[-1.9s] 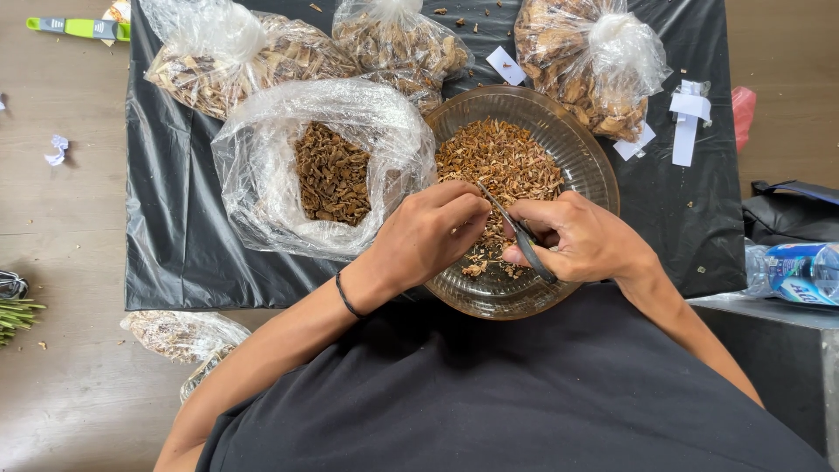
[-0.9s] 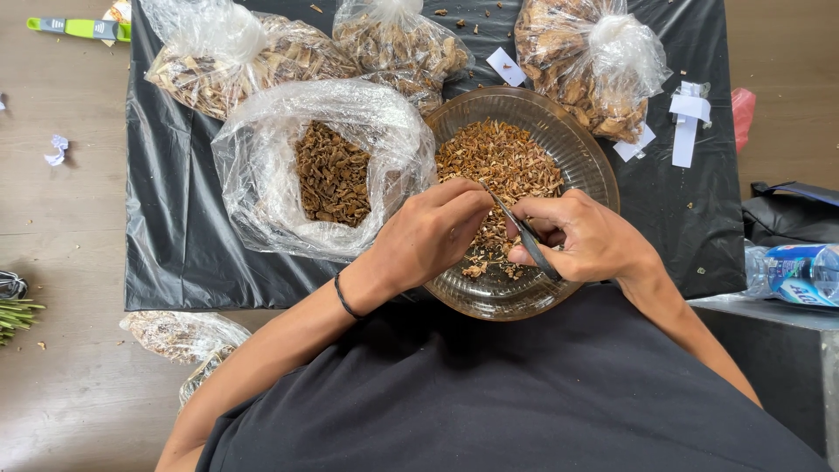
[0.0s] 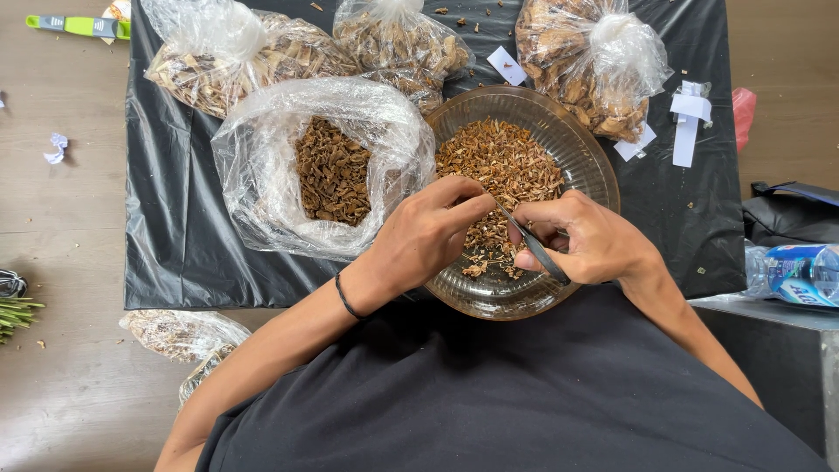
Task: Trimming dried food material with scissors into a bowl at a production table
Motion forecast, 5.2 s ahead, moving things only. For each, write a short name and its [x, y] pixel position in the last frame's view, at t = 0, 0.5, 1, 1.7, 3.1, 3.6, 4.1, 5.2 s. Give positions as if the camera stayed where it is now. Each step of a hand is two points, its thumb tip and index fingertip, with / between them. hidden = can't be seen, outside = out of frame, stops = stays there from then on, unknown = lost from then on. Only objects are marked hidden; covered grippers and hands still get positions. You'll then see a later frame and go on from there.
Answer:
black-handled scissors: [530, 239] [534, 245] [534, 243] [536, 244] [526, 239] [528, 240] [532, 237] [540, 198]
left hand: [461, 207]/[499, 202] [491, 222]/[492, 221] [484, 214]/[489, 210] [488, 222]/[490, 218] [477, 217]/[491, 216] [483, 222]/[493, 219] [484, 215]/[492, 211] [330, 171]/[337, 162]
right hand: [517, 259]/[523, 253] [517, 260]/[528, 260] [522, 257]/[528, 256] [522, 260]/[527, 256] [513, 258]/[513, 248] [515, 263]/[517, 252] [519, 258]/[519, 250] [518, 212]/[524, 198]

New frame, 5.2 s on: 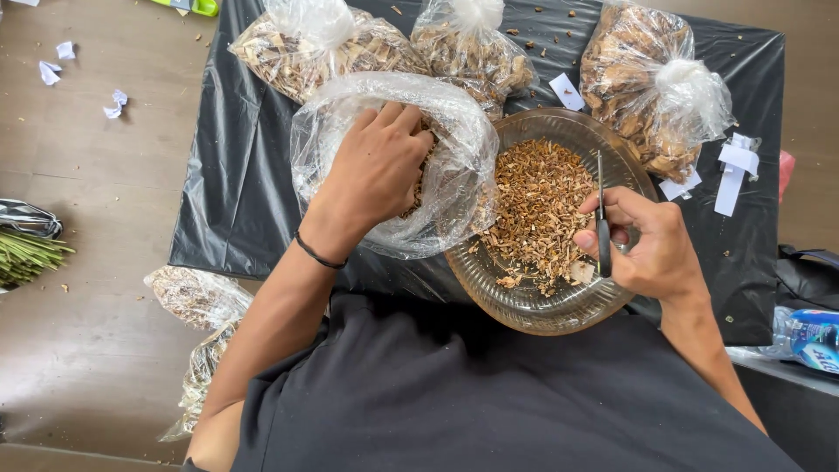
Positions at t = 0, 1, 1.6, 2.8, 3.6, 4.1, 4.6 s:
black-handled scissors: [602, 223] [604, 226] [604, 226] [579, 241] stops
dried brown food pieces: hidden hidden [434, 148] [552, 213] [556, 213] stops
left hand: [400, 167]/[409, 160] [410, 144]/[415, 154] [426, 141]/[431, 145] [552, 221]/[548, 217] [553, 219]/[547, 222] [555, 215]/[558, 216] [550, 222]/[545, 229]
right hand: [577, 233]/[585, 221] [579, 238]/[588, 224] [578, 240]/[588, 221] [564, 260]/[575, 245] [569, 263]/[574, 252] stops

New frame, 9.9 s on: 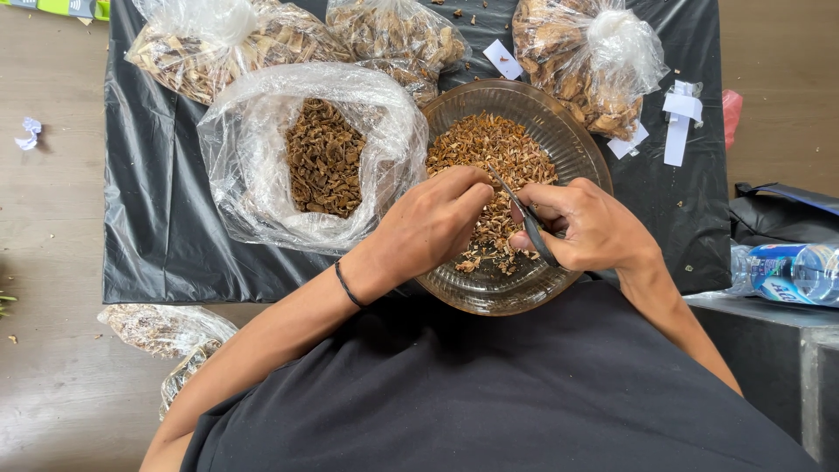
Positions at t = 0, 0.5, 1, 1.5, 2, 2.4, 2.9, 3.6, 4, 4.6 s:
left hand: [474, 196]/[487, 202] [480, 198]/[490, 201] [480, 200]/[491, 200] [477, 200]/[490, 205] [476, 190]/[483, 198] [483, 196]/[487, 204] [484, 199]/[491, 204] [481, 201]/[488, 203] [480, 195]/[495, 197] [483, 192]/[500, 190]

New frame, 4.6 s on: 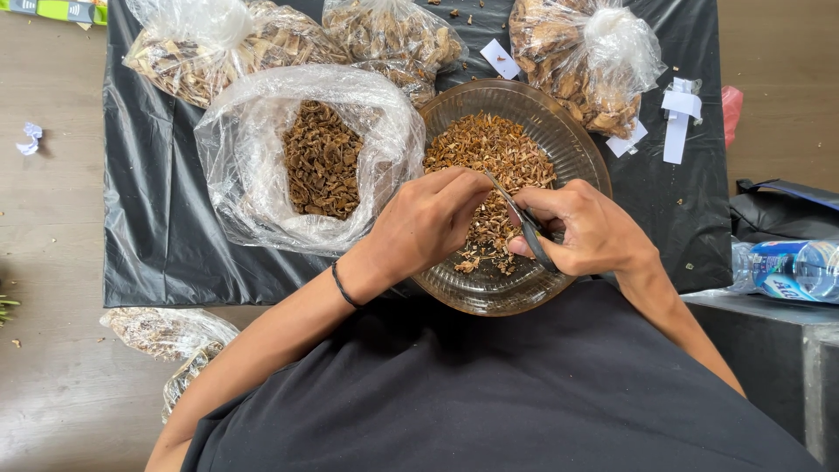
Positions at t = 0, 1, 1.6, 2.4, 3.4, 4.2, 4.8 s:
black-handled scissors: [524, 222] [526, 220] [523, 220] [526, 220] [525, 221] [523, 213] [543, 188]
left hand: [480, 193]/[497, 190] [482, 194]/[496, 200] [485, 193]/[491, 206] [480, 190]/[492, 202] [484, 190]/[494, 201] [478, 194]/[488, 200] [432, 168]/[451, 163]
right hand: [514, 240]/[517, 228] [515, 241]/[519, 229] [510, 239]/[509, 223] [515, 243]/[521, 227] [510, 247]/[520, 233] [513, 234]/[517, 222] [521, 205]/[531, 187]

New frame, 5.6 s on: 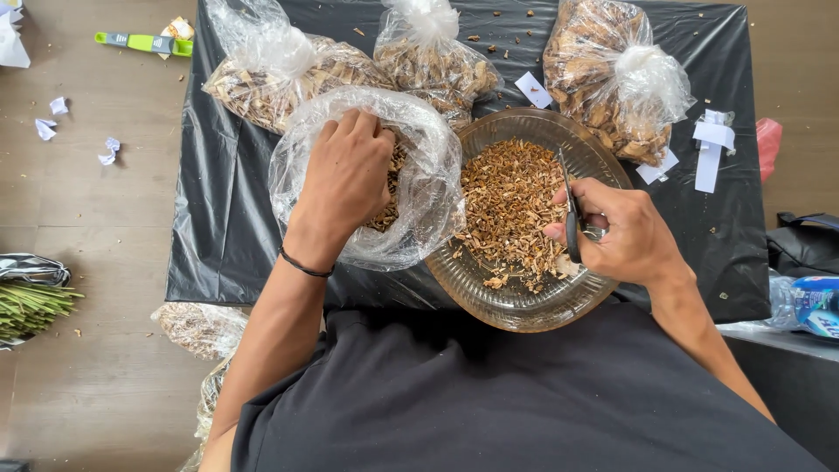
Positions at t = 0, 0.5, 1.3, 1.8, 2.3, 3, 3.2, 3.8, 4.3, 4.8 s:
black-handled scissors: [572, 210] [570, 210] [566, 212] [564, 212] [554, 218] [547, 217] stops
dried brown food pieces: hidden hidden [397, 151] [467, 170] [530, 190] [530, 191] [527, 190] stops
left hand: [364, 164]/[382, 151] [379, 165]/[393, 150] [378, 153]/[400, 159] [449, 180]/[469, 177] [516, 196]/[534, 193] [517, 192]/[531, 188] [516, 190]/[527, 192] [517, 202]/[521, 205] [516, 208]/[519, 212] [512, 202]/[519, 203]
right hand: [548, 228]/[557, 209] [550, 228]/[556, 209] [546, 230]/[553, 211] [542, 236]/[546, 215] [541, 239]/[539, 218] [537, 236]/[537, 219] [537, 238]/[537, 223] [539, 241]/[538, 226] [538, 245]/[534, 227] [539, 242]/[540, 229]

